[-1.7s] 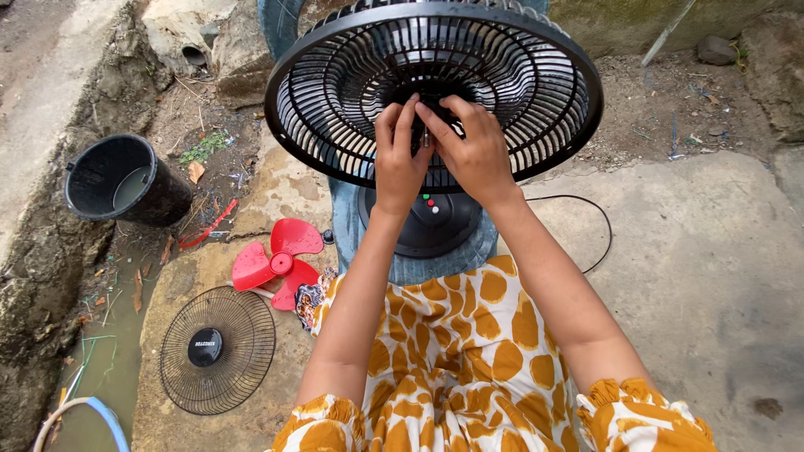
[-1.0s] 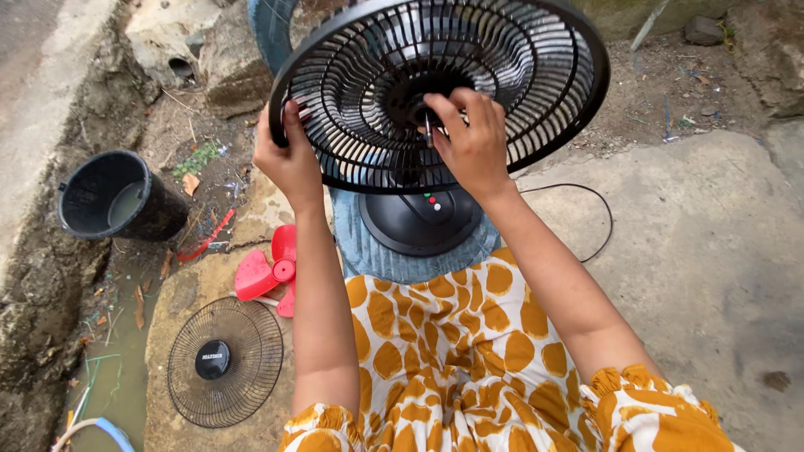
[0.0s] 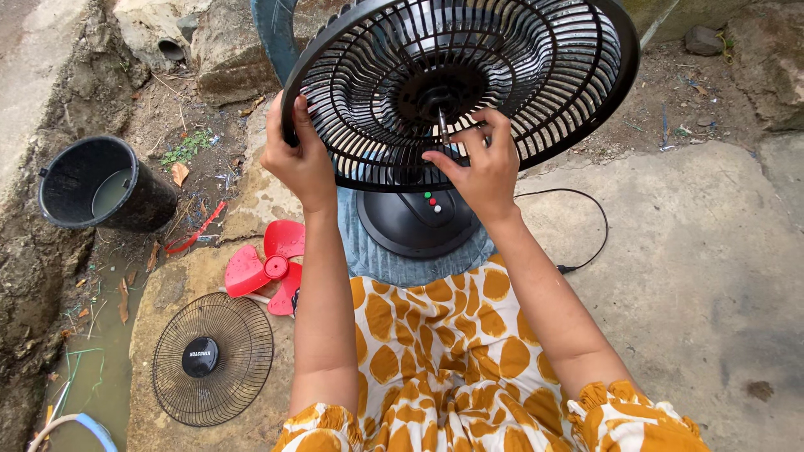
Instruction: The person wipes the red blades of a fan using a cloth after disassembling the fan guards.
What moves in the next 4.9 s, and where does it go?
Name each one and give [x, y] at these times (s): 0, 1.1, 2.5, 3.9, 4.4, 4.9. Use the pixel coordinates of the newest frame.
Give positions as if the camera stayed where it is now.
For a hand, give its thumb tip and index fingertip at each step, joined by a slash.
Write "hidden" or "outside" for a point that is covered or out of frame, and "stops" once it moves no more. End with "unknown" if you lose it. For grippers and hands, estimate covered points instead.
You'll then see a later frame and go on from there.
right hand: [426, 157]/[456, 133] [414, 113]/[464, 109] [420, 93]/[465, 93] [419, 143]/[454, 86] [431, 132]/[437, 101] [436, 139]/[445, 111]

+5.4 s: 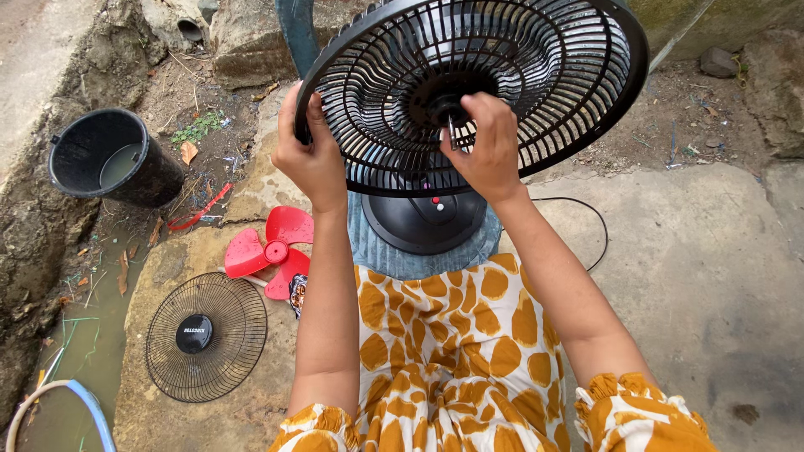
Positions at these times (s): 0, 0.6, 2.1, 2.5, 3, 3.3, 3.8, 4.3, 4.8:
black plastic locking nut: [450, 113] [451, 108] [449, 130] [463, 168] [453, 236] [428, 261] [435, 263] stops
left hand: [315, 97]/[302, 82] [313, 102]/[296, 87] [322, 115]/[305, 101] [324, 114]/[310, 100] [329, 111]/[312, 98] [325, 109]/[311, 95] [319, 100]/[309, 92] [321, 92]/[304, 85] [475, 106]/[459, 79]
right hand: [444, 127]/[465, 94] [423, 137]/[470, 89] [427, 135]/[468, 92] [457, 156]/[457, 147] [460, 248]/[449, 224] [437, 274]/[424, 254] [548, 161]/[592, 152] [588, 103]/[577, 99] [593, 110]/[585, 106]

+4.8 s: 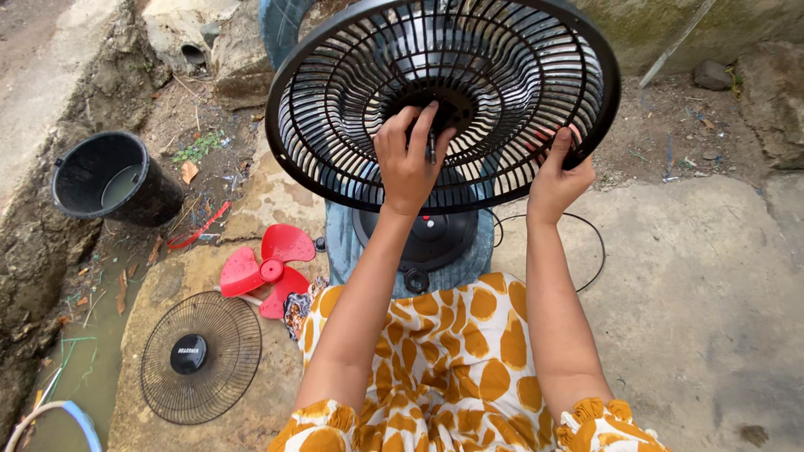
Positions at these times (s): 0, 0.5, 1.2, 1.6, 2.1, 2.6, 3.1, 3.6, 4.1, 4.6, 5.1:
black plastic rear fan guard: [440, 103] [438, 100] [434, 105] [436, 105] [440, 98] [440, 102] [436, 106] [441, 90] [444, 91] [447, 110] [412, 204]
left hand: [449, 128]/[430, 104] [437, 126]/[420, 96] [430, 128]/[414, 102] [432, 132]/[418, 124] [438, 129]/[428, 140] [438, 137]/[426, 138] [420, 168]/[427, 168] [415, 129]/[426, 143] [415, 129]/[423, 136] [441, 137]/[439, 116] [417, 184]/[410, 172]
right hand: [567, 131]/[561, 126] [563, 124]/[553, 122] [433, 141]/[446, 104] [438, 131]/[461, 102] [442, 122]/[468, 81] [443, 120]/[465, 80] [447, 136]/[458, 88] [457, 128]/[475, 75] [467, 119]/[484, 60] [463, 146]/[481, 105] [541, 196]/[551, 180]

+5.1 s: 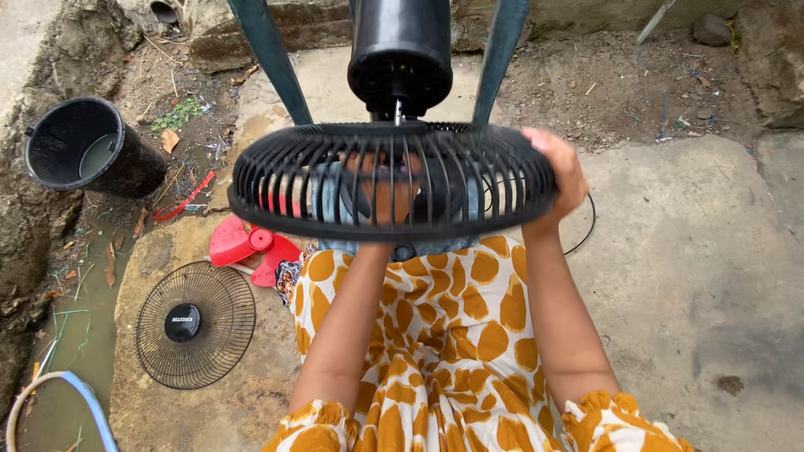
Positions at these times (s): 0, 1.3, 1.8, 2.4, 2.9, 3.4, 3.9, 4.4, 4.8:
black plastic rear fan guard: [394, 176] [403, 124] [412, 73] [421, 70] [418, 66] [419, 62] [423, 63] [425, 58] [425, 73]
left hand: [400, 154]/[391, 142] [420, 138]/[379, 122] [425, 101]/[385, 68] [423, 91]/[390, 58] [420, 91]/[406, 68] [418, 88]/[403, 68] [418, 84]/[403, 66] [408, 84]/[405, 60] [420, 88]/[409, 71]
right hand: [529, 162]/[539, 144] [556, 124]/[564, 108] [574, 56]/[558, 69] [574, 66]/[558, 63] [570, 65]/[560, 62] [573, 63]/[558, 70] [562, 64]/[637, 55] [422, 91]/[432, 45] [434, 119]/[441, 104]

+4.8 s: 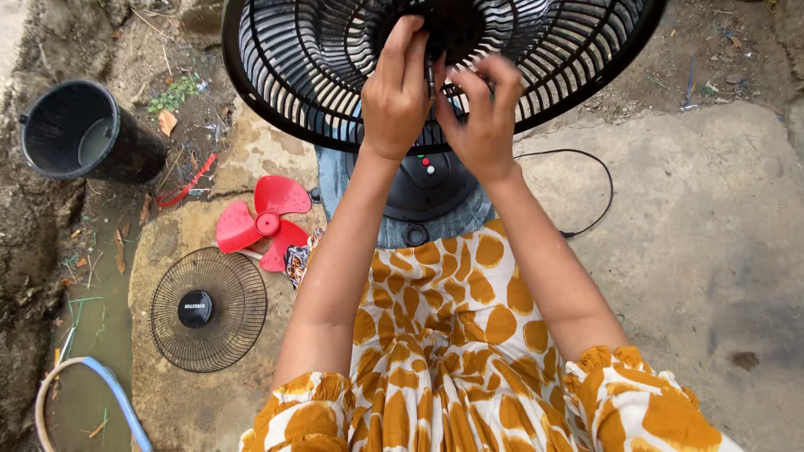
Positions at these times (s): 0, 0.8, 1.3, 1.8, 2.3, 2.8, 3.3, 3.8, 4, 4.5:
black plastic rear fan guard: [437, 33] [447, 29] [448, 26] [444, 33] [441, 21] [442, 20] [447, 22] [431, 13] [426, 14] [433, 23]
black plastic locking nut: [415, 235] [415, 234] [409, 238] [418, 235] [447, 109] [446, 50] [454, 42] [447, 30] [438, 27] [440, 31]
left hand: [431, 52]/[419, 31] [443, 46]/[427, 29] [442, 46]/[424, 29] [441, 54]/[425, 34] [423, 66]/[421, 28] [445, 86]/[418, 25] [446, 65]/[410, 13] [442, 62]/[389, 8] [445, 69]/[379, 15] [441, 63]/[409, 34]
right hand: [446, 88]/[456, 70] [414, 242]/[414, 234] [413, 252]/[404, 244] [422, 242]/[412, 231] [467, 123]/[473, 79] [458, 63]/[459, 31] [544, 94]/[695, 80] [566, 69]/[551, 60] [570, 69]/[554, 61] [567, 70]/[551, 67]

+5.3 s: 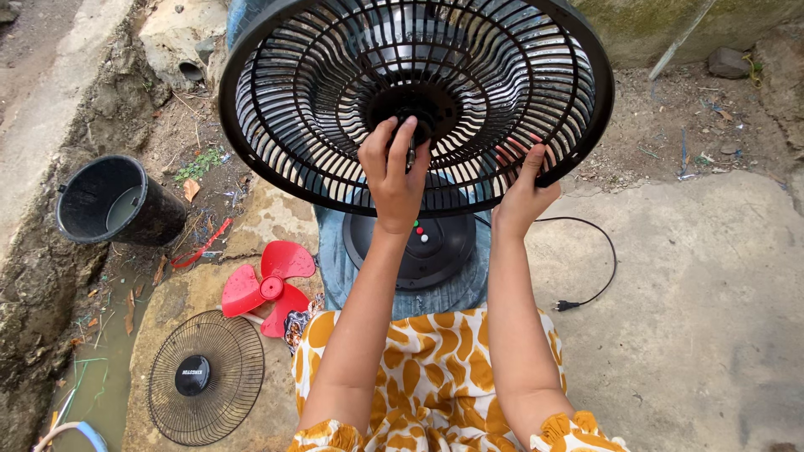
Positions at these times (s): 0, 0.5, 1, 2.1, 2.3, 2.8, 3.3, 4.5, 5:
black plastic locking nut: [411, 132] [412, 133] [412, 128] [408, 135] [410, 132] [417, 116] [413, 115] stops
left hand: [425, 140]/[405, 118] [438, 140]/[401, 116] [430, 139]/[394, 116] [432, 138]/[385, 123] [442, 146]/[385, 129] [436, 136]/[399, 114] [443, 124]/[386, 108] [441, 121]/[383, 107] [440, 117]/[395, 98]

